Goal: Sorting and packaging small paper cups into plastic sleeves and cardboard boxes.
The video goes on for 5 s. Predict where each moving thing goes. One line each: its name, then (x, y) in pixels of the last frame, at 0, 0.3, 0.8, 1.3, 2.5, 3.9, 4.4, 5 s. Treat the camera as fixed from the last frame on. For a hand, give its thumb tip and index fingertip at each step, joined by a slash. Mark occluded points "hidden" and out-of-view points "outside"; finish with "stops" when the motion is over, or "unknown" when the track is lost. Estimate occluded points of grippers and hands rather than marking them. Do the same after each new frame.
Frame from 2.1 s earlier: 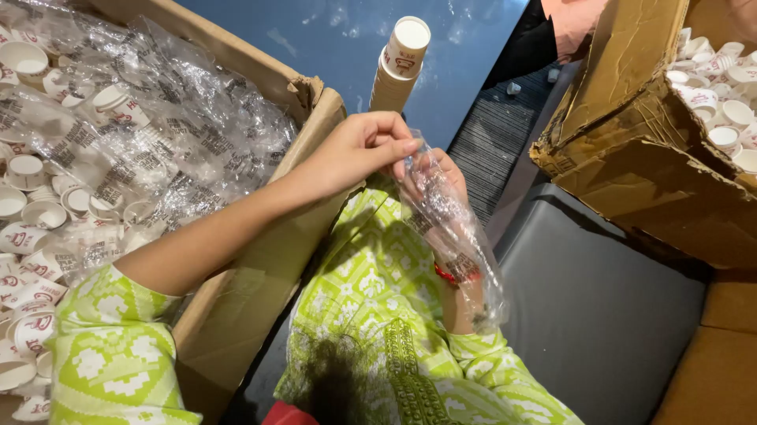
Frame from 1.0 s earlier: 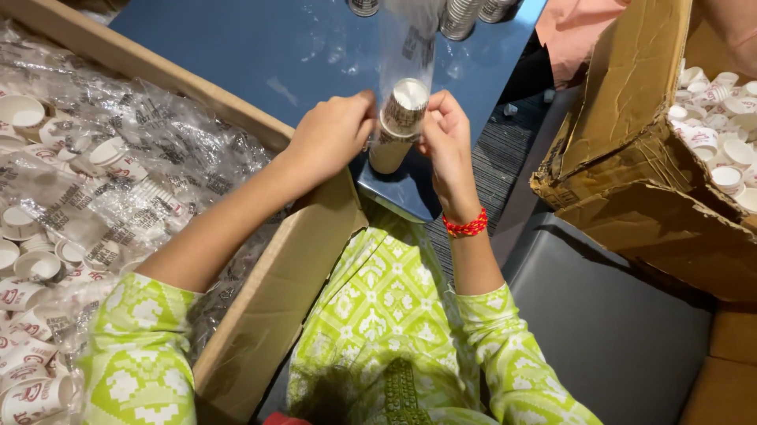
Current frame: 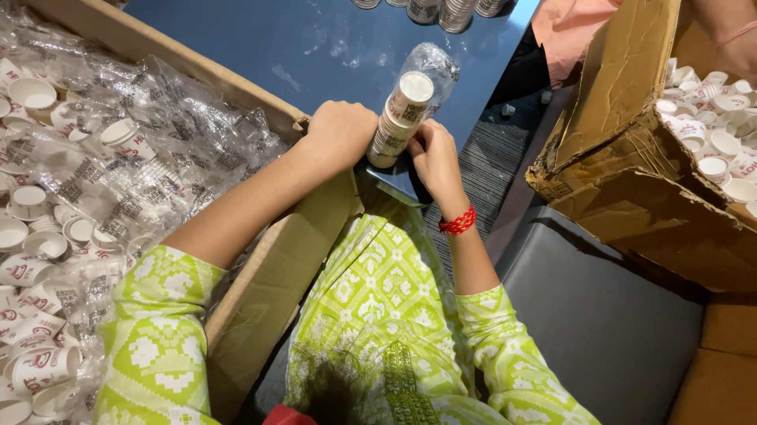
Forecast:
clear plastic sleeve: (406, 106) (413, 115) (368, 191) (362, 219) (398, 223) (424, 208) (429, 231) (386, 271)
tall stack of paper cups: (399, 120) (405, 126) (380, 186) (367, 223) (402, 226) (423, 210) (428, 234) (387, 276)
left hand: (360, 134)/(358, 136) (365, 131)/(365, 129) (403, 124)/(393, 114) (416, 136)/(404, 126) (421, 130)/(423, 144) (419, 129)/(398, 128) (419, 165)/(405, 160) (417, 192)/(412, 202)
right hand: (410, 139)/(410, 132) (409, 143)/(407, 133) (433, 144)/(430, 141) (445, 175)/(433, 182) (443, 163)/(434, 172) (428, 160)/(409, 146) (411, 166)/(396, 158) (446, 184)/(436, 195)

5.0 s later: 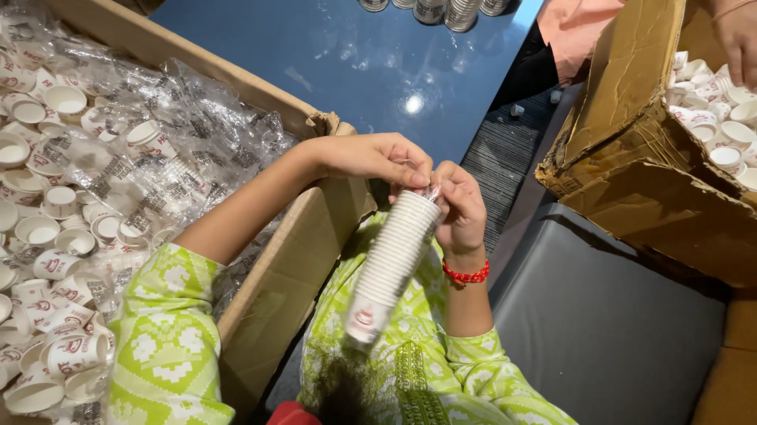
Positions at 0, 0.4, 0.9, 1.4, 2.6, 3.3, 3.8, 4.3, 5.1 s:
clear plastic sleeve: (392, 264) (399, 191) (415, 197) (409, 186) (364, 190) (384, 187) (432, 156) (408, 84) (399, 15)
tall stack of paper cups: (392, 264) (399, 191) (415, 197) (409, 186) (364, 190) (384, 187) (432, 156) (408, 84) (399, 15)
left hand: (421, 186)/(417, 197) (431, 183)/(438, 137) (415, 223)/(449, 183) (426, 216)/(445, 172) (417, 126)/(408, 140) (408, 138)/(400, 150) (406, 124)/(399, 116) (406, 130)/(398, 100) (398, 200)/(410, 146)
right hand: (449, 179)/(440, 190) (493, 154)/(474, 168) (485, 179)/(473, 202) (462, 173)/(458, 171) (368, 205)/(358, 171) (366, 200)/(393, 157) (406, 169)/(427, 148) (405, 120)/(422, 86) (388, 19)/(421, 2)

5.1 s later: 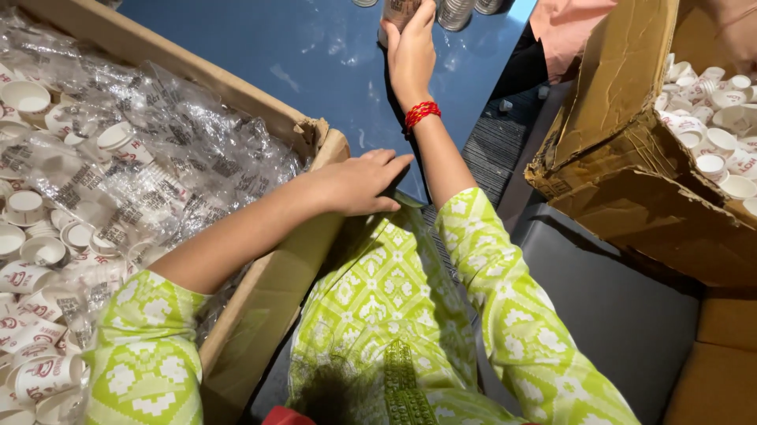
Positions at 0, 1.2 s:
left hand: (394, 208)/(407, 152) (393, 213)/(404, 171)
right hand: (387, 17)/(422, 1) (371, 34)/(387, 5)

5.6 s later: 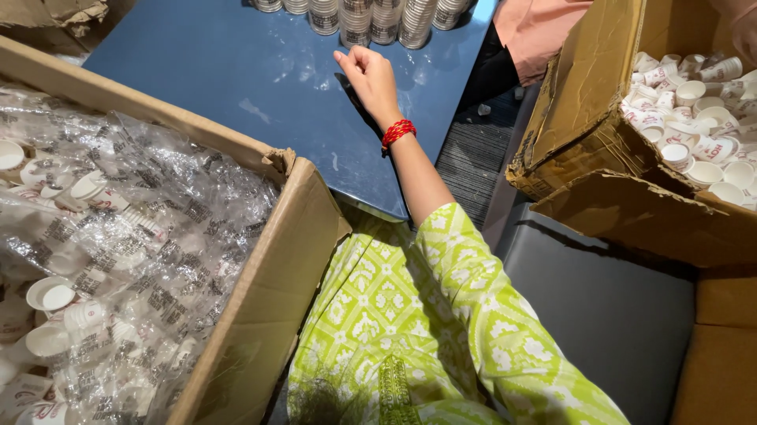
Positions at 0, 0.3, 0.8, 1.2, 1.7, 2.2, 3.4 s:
small white paper cup: hidden hidden (330, 156) (384, 163) (402, 149) stops
bunch of white paper cups: hidden hidden (299, 121) (356, 121) (363, 137) (368, 162) (345, 128)
right hand: (337, 52)/(356, 74) (345, 43)/(358, 67) (383, 108)/(346, 114) (377, 155)/(376, 141) (403, 155)/(429, 120) (394, 168)/(399, 147) (377, 162)/(423, 109)

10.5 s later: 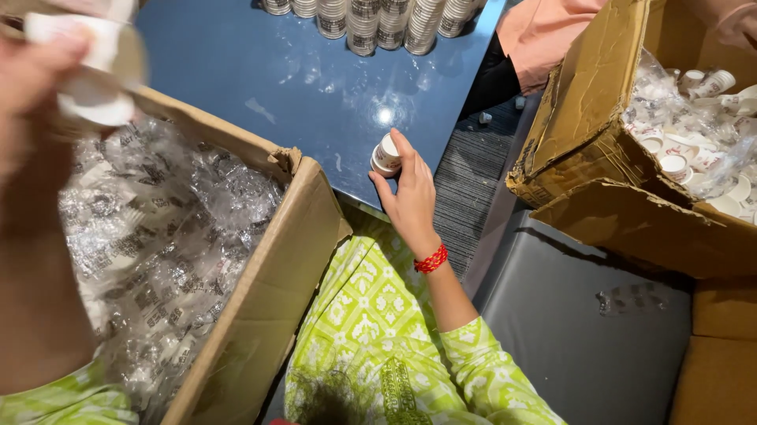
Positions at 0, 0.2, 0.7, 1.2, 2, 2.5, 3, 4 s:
bunch of white paper cups: (89, 65) (313, 143) (365, 210) (356, 190) (338, 189) (357, 210) (315, 181) (366, 131)
left hand: (139, 61)/outside (328, 165)/(327, 111) (376, 209)/(392, 173) (374, 204)/(370, 126) (333, 151)/(351, 157) (359, 184)/(364, 175) (302, 111)/(351, 122) (313, 116)/(356, 136)
right hand: (371, 171)/(400, 129) (391, 184)/(438, 134) (373, 201)/(395, 158) (387, 187)/(414, 159) (382, 153)/(403, 137) (370, 204)/(369, 172) (420, 124)/(458, 98) (357, 151)/(373, 121)

